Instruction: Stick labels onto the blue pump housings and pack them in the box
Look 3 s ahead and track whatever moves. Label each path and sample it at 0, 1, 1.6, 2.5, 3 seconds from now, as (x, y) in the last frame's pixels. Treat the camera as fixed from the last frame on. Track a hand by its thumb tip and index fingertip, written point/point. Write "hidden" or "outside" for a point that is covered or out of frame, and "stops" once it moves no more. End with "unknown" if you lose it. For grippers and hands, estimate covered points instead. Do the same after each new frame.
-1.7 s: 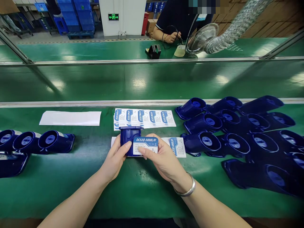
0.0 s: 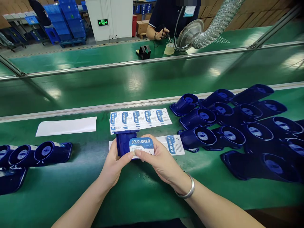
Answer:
blue pump housing: (126, 144) (124, 145) (129, 151) (138, 153) (139, 152)
blue and white label: (142, 147) (137, 149) (132, 155) (134, 153) (135, 154)
left hand: (133, 150)/(129, 135) (130, 151)/(126, 139) (125, 156)/(127, 142) (129, 144)/(143, 148) (146, 170)/(135, 141)
right hand: (136, 150)/(139, 144) (146, 141)/(153, 148) (143, 142)/(144, 150) (149, 136)/(141, 127) (150, 139)/(145, 126)

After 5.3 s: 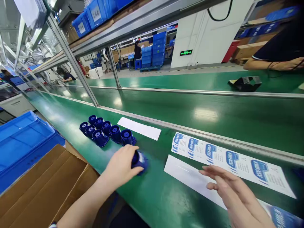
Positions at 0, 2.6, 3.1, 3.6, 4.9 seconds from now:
blue pump housing: (139, 161) (105, 140) stops
blue pump housing: outside outside outside (240, 162) (200, 172)
blue and white label: (141, 158) hidden hidden hidden (120, 135)
blue and white label: hidden outside outside hidden (245, 183)
white label backing strip: (209, 187) (140, 124) (138, 121) stops
left hand: (142, 167)/(140, 148) (184, 149)/(187, 133) unknown

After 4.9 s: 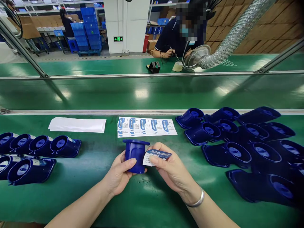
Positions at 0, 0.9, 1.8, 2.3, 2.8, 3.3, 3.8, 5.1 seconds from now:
blue pump housing: (136, 156) (134, 154) (134, 154) (135, 152) (135, 152) (136, 152) (137, 151) (145, 150)
blue and white label: (156, 158) (149, 161) (149, 161) (149, 161) (149, 160) (149, 160) (150, 160) (147, 158)
left hand: (136, 158)/(138, 149) (134, 153)/(134, 146) (135, 154)/(134, 146) (140, 162)/(134, 146) (140, 162)/(134, 147) (141, 162)/(134, 146) (142, 162)/(134, 145) (139, 159)/(134, 147)
right hand: (151, 157)/(156, 157) (143, 161)/(149, 161) (143, 160)/(149, 161) (144, 160)/(149, 160) (144, 160)/(150, 160) (145, 160)/(148, 158) (145, 159)/(149, 157) (153, 154)/(160, 162)

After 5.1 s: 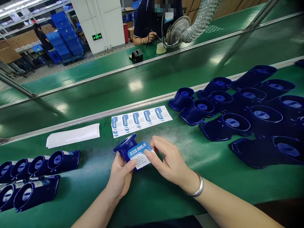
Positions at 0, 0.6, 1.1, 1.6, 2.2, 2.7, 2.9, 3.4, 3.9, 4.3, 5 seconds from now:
blue pump housing: (128, 152) (132, 161) (130, 156) (140, 158) (139, 155) (137, 157) (139, 164) (136, 161) (138, 160) (136, 162) (136, 162)
blue and white label: (141, 155) (137, 167) (131, 159) (138, 161) (137, 155) (135, 160) (134, 168) (134, 165) (136, 162) (133, 166) (134, 165)
left hand: (134, 158)/(129, 146) (134, 171)/(132, 148) (121, 154)/(134, 150) (129, 150)/(149, 158) (139, 158)/(138, 150) (127, 149)/(136, 149) (131, 152)/(136, 152) (134, 156)/(137, 152) (146, 170)/(136, 149) (138, 162)/(136, 149) (147, 172)/(136, 149)
right hand: (145, 150)/(154, 157) (144, 151)/(156, 165) (150, 137)/(147, 138) (146, 141)/(137, 136) (145, 140)/(141, 133) (143, 150)/(139, 136) (142, 164)/(136, 142) (143, 157)/(139, 140) (147, 154)/(141, 139) (143, 159)/(139, 141) (144, 158)/(138, 142)

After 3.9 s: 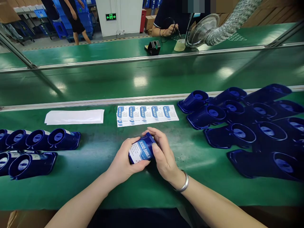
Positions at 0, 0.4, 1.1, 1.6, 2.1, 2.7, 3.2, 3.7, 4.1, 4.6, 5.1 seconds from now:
blue pump housing: (142, 149) (141, 151) (141, 151) (139, 156) (137, 156) (140, 151) (141, 148) (142, 149) (141, 149) (143, 148) (132, 163)
blue and white label: (140, 151) (138, 154) (138, 154) (135, 159) (134, 159) (136, 153) (136, 149) (138, 151) (138, 150) (142, 148) (131, 161)
left hand: (149, 160)/(140, 139) (143, 151)/(141, 139) (150, 162)/(142, 139) (137, 144)/(140, 143) (140, 147)/(139, 143) (148, 159)/(140, 142) (148, 153)/(140, 141) (147, 161)/(141, 140) (148, 157)/(143, 141) (147, 167)/(143, 134) (133, 184)/(116, 155)
right hand: (154, 145)/(149, 130) (150, 149)/(147, 131) (151, 149)/(147, 132) (145, 158)/(142, 138) (146, 161)/(141, 136) (148, 147)/(146, 129) (152, 140)/(148, 125) (151, 138)/(149, 124) (150, 140)/(149, 126) (157, 135)/(154, 125) (141, 146)/(136, 136)

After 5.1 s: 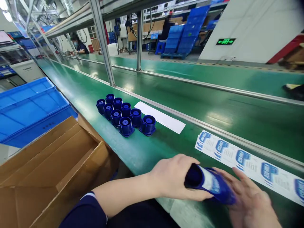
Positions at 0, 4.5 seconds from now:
blue pump housing: (101, 106) (68, 166)
blue pump housing: (111, 100) (60, 151)
left hand: (213, 202)/(199, 162) (76, 157)/(77, 158)
right hand: (238, 181)/(225, 165) (100, 148)/(99, 147)

